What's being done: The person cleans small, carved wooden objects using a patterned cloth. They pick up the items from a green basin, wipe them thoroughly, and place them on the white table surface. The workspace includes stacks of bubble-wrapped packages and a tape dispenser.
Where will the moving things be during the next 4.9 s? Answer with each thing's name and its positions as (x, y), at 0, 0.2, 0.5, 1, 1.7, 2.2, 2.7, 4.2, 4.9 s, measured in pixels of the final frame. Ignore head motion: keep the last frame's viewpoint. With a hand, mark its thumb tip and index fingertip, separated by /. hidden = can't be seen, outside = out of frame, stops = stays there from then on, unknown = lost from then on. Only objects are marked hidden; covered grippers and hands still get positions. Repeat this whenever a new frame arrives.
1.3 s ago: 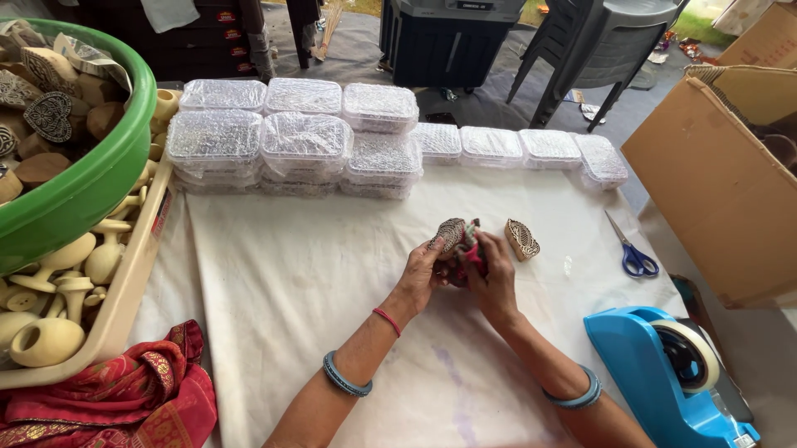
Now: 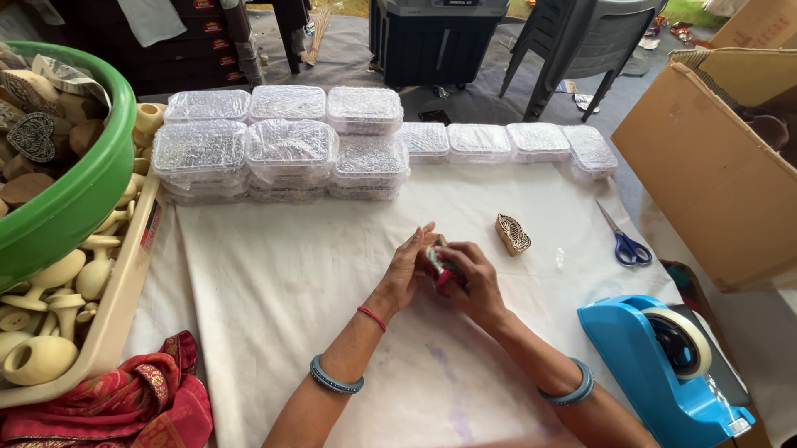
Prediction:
carved wooden printing block: (427, 255) (431, 254) (414, 252) (424, 261) (439, 273) (417, 272) (416, 269) (433, 264) (437, 271)
red and green patterned cloth: (442, 266) (453, 254) (420, 301) (441, 270) (485, 244) (440, 270) (434, 270) (449, 277) (476, 256)
left hand: (418, 228)/(434, 225) (416, 229)/(439, 226) (391, 225)/(421, 221) (434, 247)/(432, 234) (447, 296)/(432, 240) (437, 294)/(424, 265) (428, 288)/(423, 263) (440, 285)/(422, 266) (456, 293)/(424, 282)
right hand: (448, 279)/(439, 248) (459, 264)/(455, 236) (433, 304)/(417, 282) (444, 282)/(440, 252) (494, 238)/(497, 226) (454, 278)/(445, 256) (444, 284)/(437, 263) (458, 292)/(453, 266) (470, 272)/(486, 242)

